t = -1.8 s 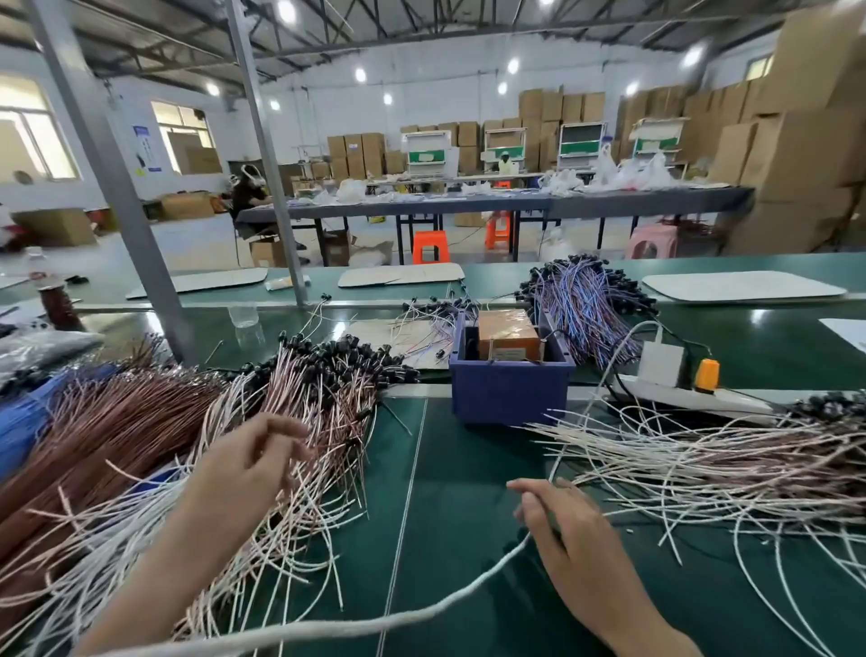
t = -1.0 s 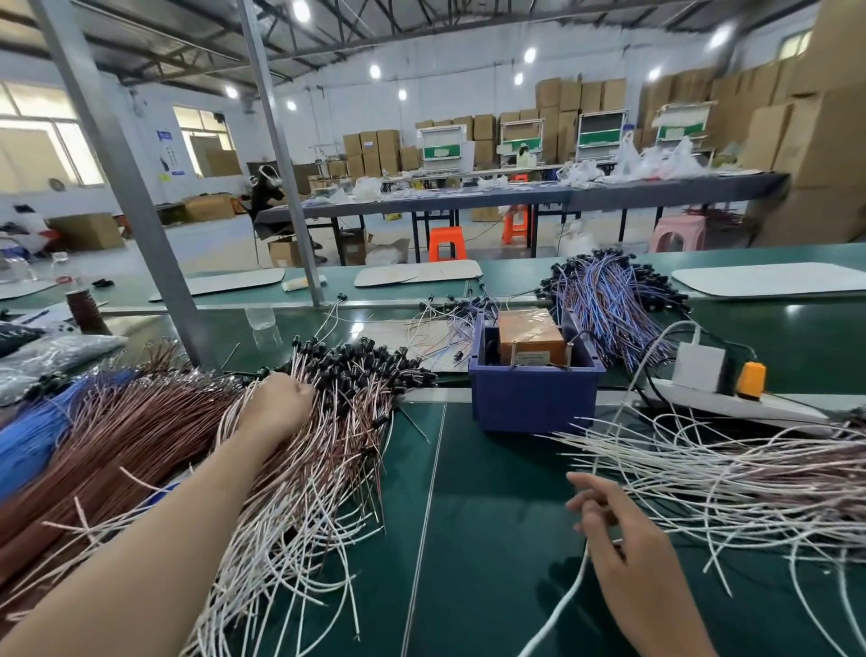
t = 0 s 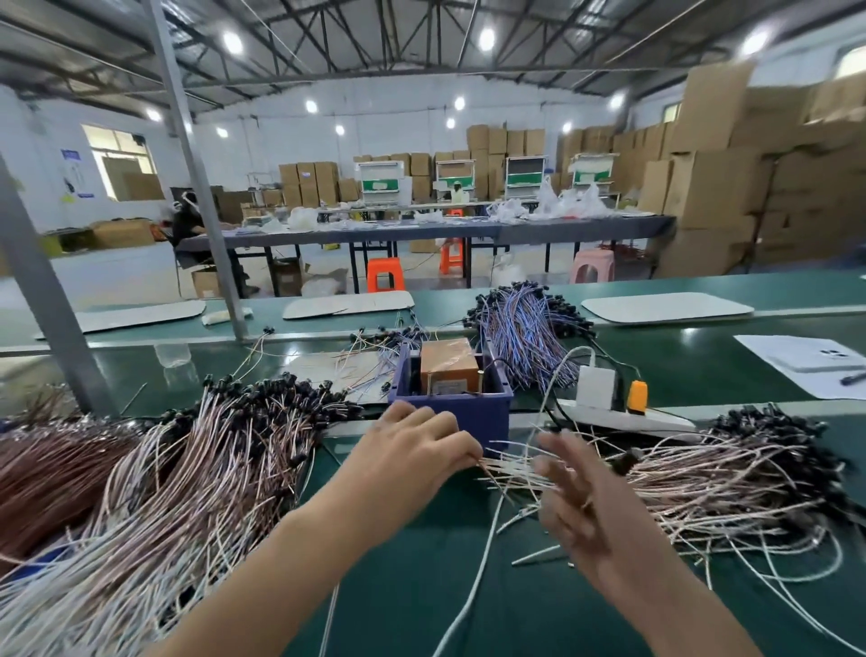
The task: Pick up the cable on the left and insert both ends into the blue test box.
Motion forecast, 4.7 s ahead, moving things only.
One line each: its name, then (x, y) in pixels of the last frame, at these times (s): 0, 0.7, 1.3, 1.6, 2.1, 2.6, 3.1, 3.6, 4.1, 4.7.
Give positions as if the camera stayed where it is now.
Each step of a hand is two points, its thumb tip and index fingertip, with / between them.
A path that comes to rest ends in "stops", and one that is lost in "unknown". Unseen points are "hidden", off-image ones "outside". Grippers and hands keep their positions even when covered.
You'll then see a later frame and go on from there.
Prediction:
white and brown cable with black lamp end: (507, 465) (452, 465) (459, 467) (457, 458) (463, 456) (463, 462) stops
left hand: (475, 459)/(482, 453) (402, 423)/(428, 419) (378, 429)/(381, 420) (405, 409)/(404, 413) (414, 401)/(413, 407) stops
right hand: (557, 434)/(528, 451) (467, 487)/(449, 479) (501, 439)/(501, 437) (491, 409)/(493, 420) (487, 406)/(486, 414) (481, 406)/(482, 415) (478, 406)/(479, 417) (481, 405)/(484, 417) stops

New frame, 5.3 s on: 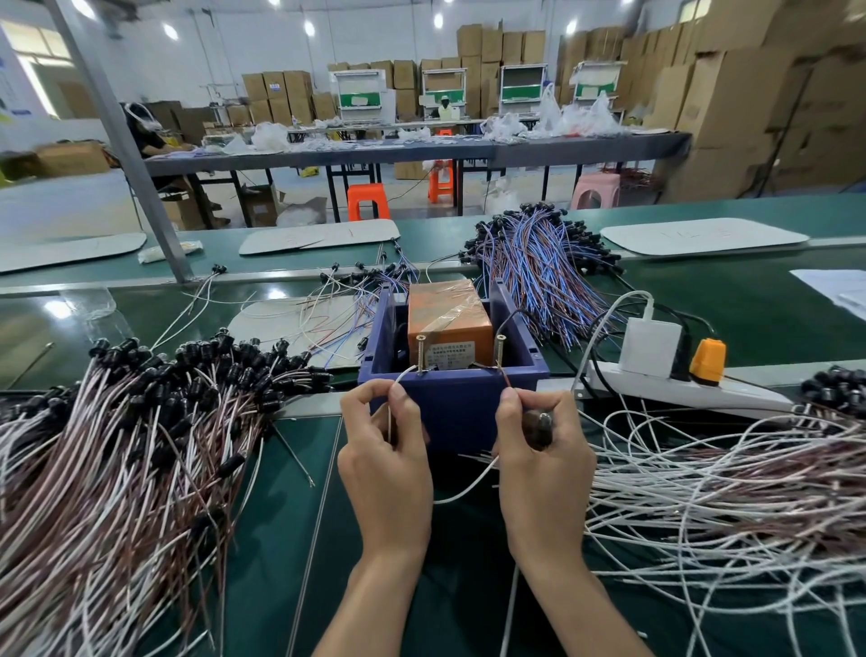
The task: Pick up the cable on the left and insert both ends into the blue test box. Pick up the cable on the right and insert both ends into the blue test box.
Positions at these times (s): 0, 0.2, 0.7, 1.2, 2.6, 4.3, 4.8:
left hand: (401, 388)/(399, 394) (400, 389)/(398, 395) (402, 388)/(400, 394) (376, 445)/(332, 396) (234, 317)/(232, 328) unknown
right hand: (510, 394)/(511, 405) (510, 396)/(510, 405) (508, 395)/(507, 406) (567, 398)/(506, 395) (427, 465)/(392, 456) unknown

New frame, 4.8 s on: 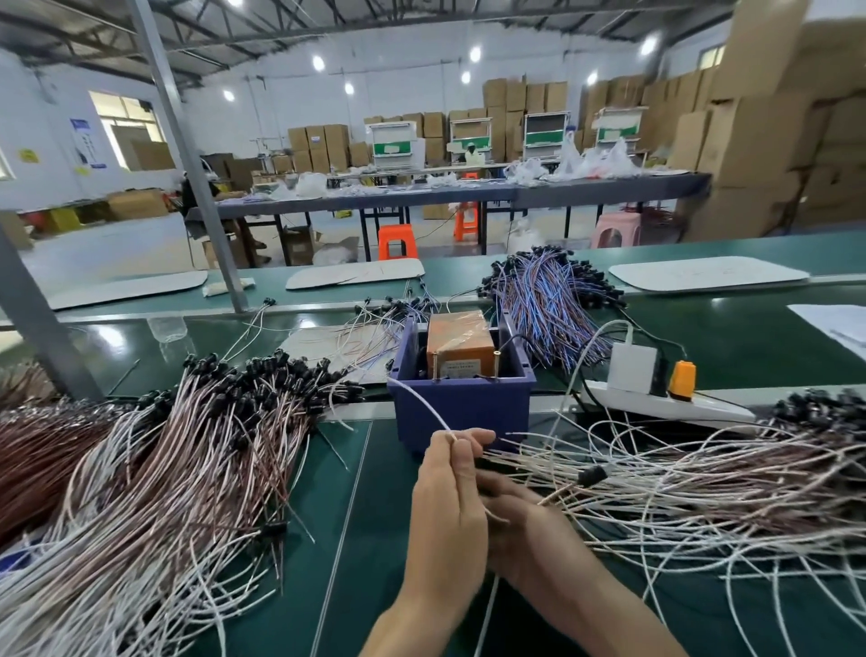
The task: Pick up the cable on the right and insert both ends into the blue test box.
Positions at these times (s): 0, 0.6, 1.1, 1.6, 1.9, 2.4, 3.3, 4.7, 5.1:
white and brown cable with black lamp end: (495, 516) (473, 482) (480, 515) (469, 462) (475, 458) (480, 459) (482, 461) (491, 462) (555, 487)
left hand: (459, 435)/(492, 444) (338, 424)/(363, 406) (386, 434)/(386, 411) (391, 388)/(393, 367) (401, 394)/(402, 373) (414, 385)/(412, 393) (422, 386)/(420, 393) (362, 401)/(354, 389) (542, 475)/(555, 441)

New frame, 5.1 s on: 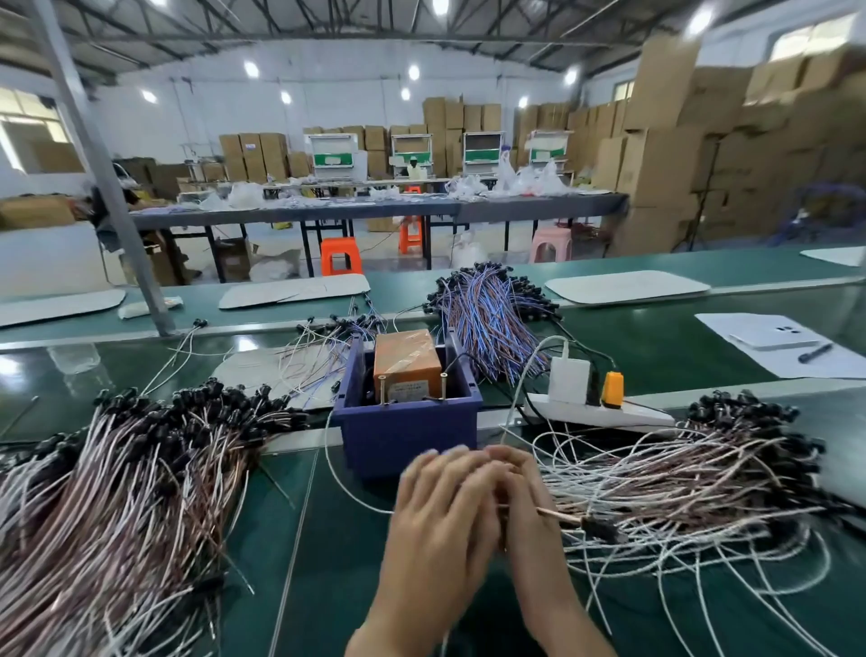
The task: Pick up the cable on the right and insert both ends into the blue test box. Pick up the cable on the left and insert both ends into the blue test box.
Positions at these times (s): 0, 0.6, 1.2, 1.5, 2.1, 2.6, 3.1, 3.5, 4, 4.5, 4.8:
white and brown cable with black lamp end: (503, 507) (595, 514) hidden hidden hidden hidden hidden hidden hidden hidden hidden
white and brown cable with black lamp end: hidden hidden hidden hidden hidden hidden hidden hidden (353, 529) (399, 536) (427, 497)
left hand: (491, 496)/(502, 460) (563, 536)/(560, 529) (658, 437)/(636, 412) (515, 472)/(512, 449) (233, 488)/(228, 474) (169, 472)/(145, 494) (183, 473)/(162, 468) (217, 406)/(198, 406) (489, 496)/(500, 470) (460, 514)/(485, 561) (414, 484)/(441, 490)
right hand: (495, 469)/(477, 459) (634, 460)/(623, 476) (705, 446)/(685, 425) (575, 454)/(559, 432) (406, 533)/(379, 525) (413, 526)/(384, 531) (417, 525)/(386, 533) (426, 519)/(396, 525) (423, 538)/(427, 492) (524, 455)/(470, 457) (495, 462)/(454, 463)

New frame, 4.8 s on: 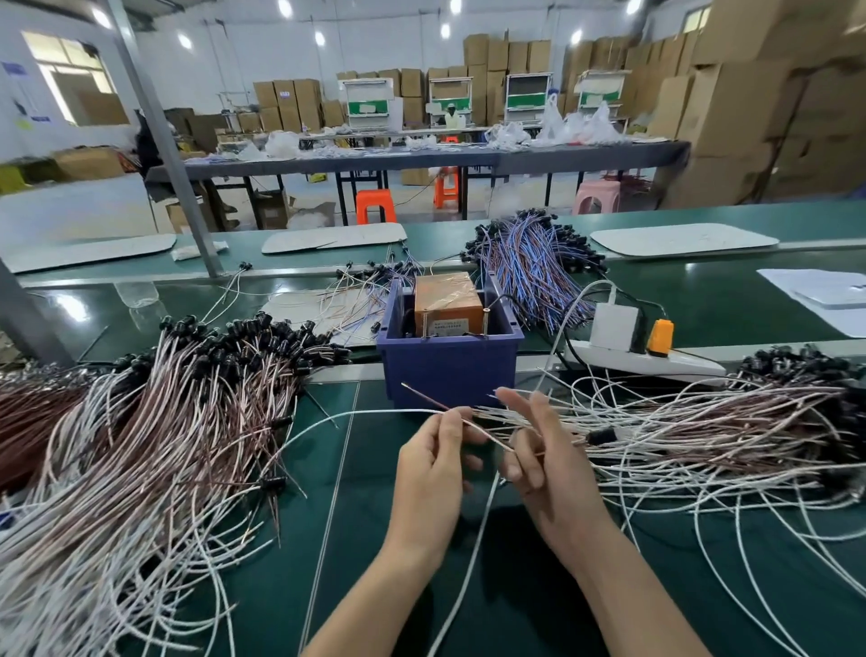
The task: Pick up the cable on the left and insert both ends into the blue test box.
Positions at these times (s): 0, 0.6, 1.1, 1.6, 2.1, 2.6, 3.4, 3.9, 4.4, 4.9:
white and brown cable with black lamp end: (467, 423) (433, 430) (436, 453) (470, 535) (467, 474) (459, 468) (466, 501) (462, 482) stops
left hand: (455, 409)/(480, 417) (351, 389)/(362, 368) (388, 389)/(431, 394) (453, 417)/(469, 426) (368, 419)/(352, 361) (370, 402)/(370, 373) (374, 397)/(366, 372) (397, 373)/(393, 351) (398, 374)/(398, 371) (398, 375)/(400, 373)
right hand: (536, 394)/(494, 394) (456, 449)/(451, 460) (466, 438)/(463, 446) (461, 441)/(458, 457) (521, 405)/(513, 403) (499, 404)/(487, 389) (526, 393)/(518, 388) (518, 370)/(515, 359) (514, 369)/(507, 358) (510, 365)/(500, 355)

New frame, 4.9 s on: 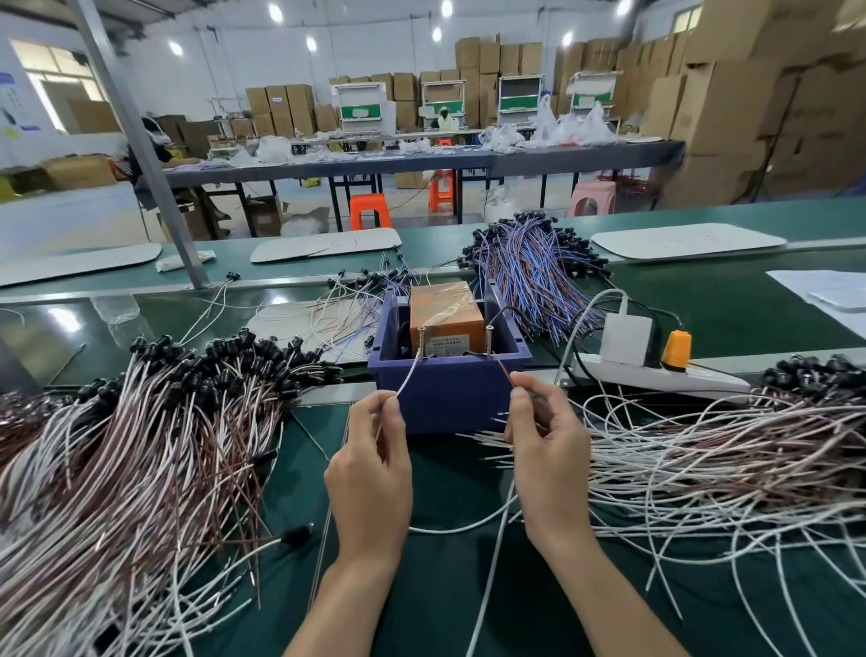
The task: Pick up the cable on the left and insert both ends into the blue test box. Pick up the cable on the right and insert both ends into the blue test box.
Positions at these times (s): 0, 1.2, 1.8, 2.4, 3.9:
white and brown cable with black lamp end: (467, 527) (465, 526) (522, 515) (554, 524) hidden
left hand: (393, 405)/(395, 401) (396, 406)/(399, 404) (500, 458)/(508, 420) (545, 489)/(543, 456) (665, 385)/(674, 361)
right hand: (518, 389)/(506, 379) (516, 384)/(507, 371) (544, 397)/(519, 389) (616, 389)/(598, 378) (712, 415)/(764, 377)

